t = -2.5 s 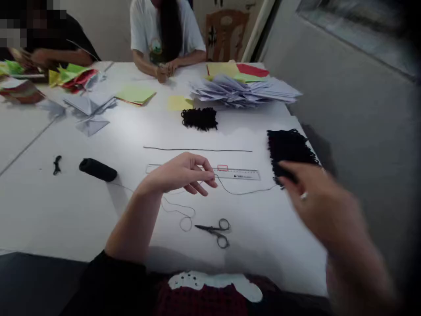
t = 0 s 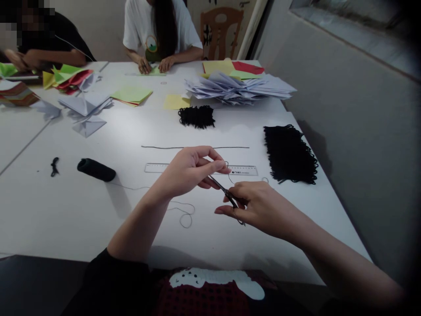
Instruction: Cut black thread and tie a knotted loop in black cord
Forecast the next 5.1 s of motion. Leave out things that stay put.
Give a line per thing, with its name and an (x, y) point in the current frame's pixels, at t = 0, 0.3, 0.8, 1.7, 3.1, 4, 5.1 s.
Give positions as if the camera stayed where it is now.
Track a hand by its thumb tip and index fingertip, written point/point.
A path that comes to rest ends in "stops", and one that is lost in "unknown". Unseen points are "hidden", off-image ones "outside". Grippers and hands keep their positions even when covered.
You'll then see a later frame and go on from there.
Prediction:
small metal scissors: (228, 194) (228, 205) (220, 215) stops
length of black cord: (236, 180) (243, 186) (225, 183) (263, 183) (236, 176) (234, 178) (236, 181)
thin black thread strand: (185, 212) (185, 212) (185, 213) (185, 214) (190, 210) (194, 207) (193, 208)
left hand: (229, 162)/(223, 169) (221, 160)/(215, 167) (223, 170)/(220, 173) (213, 142)/(218, 161) (229, 144)/(233, 150) (235, 150)/(235, 162) (234, 162)/(237, 168)
right hand: (215, 209)/(234, 210) (240, 208)/(231, 206) (230, 197)/(224, 202) (207, 179)/(200, 182) (237, 142)/(237, 145) (234, 148)/(231, 153) (234, 157)/(231, 164)

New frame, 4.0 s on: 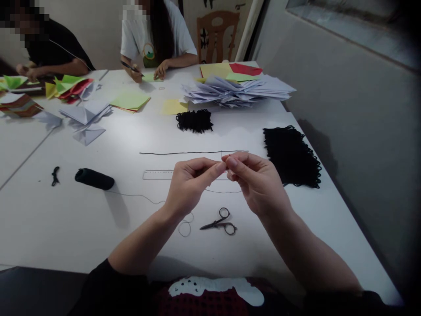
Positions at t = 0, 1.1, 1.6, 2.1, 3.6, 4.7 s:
left hand: (227, 162)/(228, 173) (226, 175)/(230, 181) (233, 179)/(231, 186) (227, 172)/(227, 179) (227, 170)/(226, 176) (233, 180)/(230, 184)
right hand: (225, 160)/(225, 164) (225, 170)/(223, 176) (226, 175)/(227, 181) (228, 166)/(224, 170) (232, 159)/(221, 160) (227, 172)/(231, 176)

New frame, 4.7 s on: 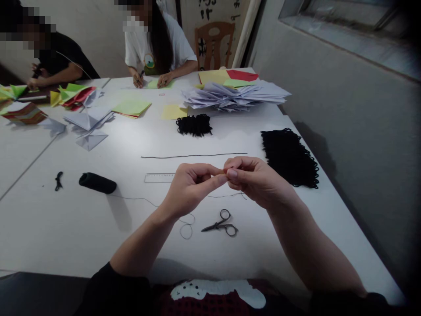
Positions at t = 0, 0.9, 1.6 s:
left hand: (232, 180)/(229, 185) (230, 192)/(229, 200) (226, 176)/(228, 184)
right hand: (225, 173)/(230, 177) (240, 186)/(233, 185) (235, 163)/(223, 161)

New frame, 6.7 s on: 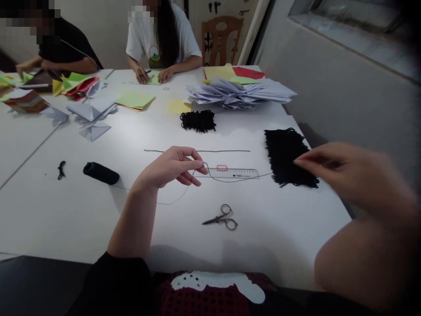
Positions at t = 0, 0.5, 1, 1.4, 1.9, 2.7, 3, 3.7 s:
small metal scissors: (221, 219) (218, 219) (222, 209) (218, 207) (217, 205) (222, 214) (227, 222) (235, 228)
length of black cord: (236, 181) (239, 181) (240, 181) (242, 181) (242, 181) (240, 183) (233, 184) (215, 179)
thin black thread strand: (174, 201) (174, 201) (174, 201) (174, 199) (174, 199) (174, 203) (181, 206) (181, 206)
left hand: (208, 164)/(201, 168) (211, 167)/(205, 170) (215, 174)/(209, 177) (223, 181)/(214, 183) (222, 182)/(215, 184) (220, 182)/(214, 186) (204, 175)/(199, 180) (150, 162)/(141, 153)
right hand: (302, 156)/(302, 159) (239, 224)/(220, 215) (225, 225)/(231, 214) (216, 225)/(228, 212) (216, 222)/(227, 212) (229, 222)/(226, 214) (238, 227)/(228, 220) (245, 233)/(235, 223)

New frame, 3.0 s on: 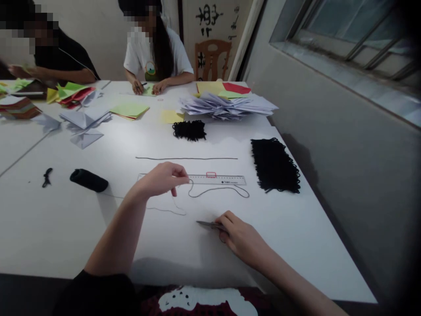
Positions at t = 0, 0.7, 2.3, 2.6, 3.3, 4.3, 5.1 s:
small metal scissors: (214, 226) (221, 231) stops
spool of black thread: (89, 180) (89, 180) (96, 198) (68, 192) (105, 177) stops
length of black cord: (220, 189) (204, 184) stops
thin black thread strand: (168, 211) (168, 211) hidden (157, 208) hidden (164, 199) (182, 203)
left hand: (190, 180)/(186, 184) (140, 167)/(132, 159) (78, 187)/(85, 188) (65, 180)/(69, 185) (110, 173)/(87, 170) unknown

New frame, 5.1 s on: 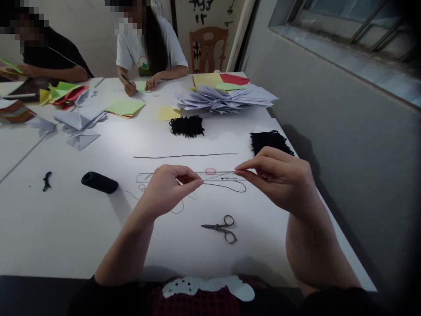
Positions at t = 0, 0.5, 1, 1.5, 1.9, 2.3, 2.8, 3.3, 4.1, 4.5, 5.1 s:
length of black cord: (217, 184) (217, 184) (217, 184) (218, 185) (207, 176) (199, 176) (194, 191) (204, 173) (207, 175) (207, 176) (209, 183)
thin black thread strand: (179, 206) (179, 205) (148, 195) (146, 195) (142, 194) stops
left hand: (203, 181)/(200, 186) (190, 178)/(192, 175) (220, 179)/(219, 185) (211, 169)/(213, 168) (208, 165)/(210, 161) (205, 161)/(210, 163) (208, 165)/(213, 172) (217, 174)/(220, 181) (215, 177)/(216, 184) (217, 179)/(220, 184) (221, 188)/(223, 194)
right hand: (238, 171)/(236, 172) (243, 169)/(244, 171) (238, 171)/(237, 172) (240, 181)/(237, 183) (213, 163)/(215, 169) (208, 169)/(209, 170) (210, 168)/(209, 164) (212, 169)/(214, 171) (218, 164)/(208, 165) (213, 170)/(208, 173) (217, 177)/(216, 183)

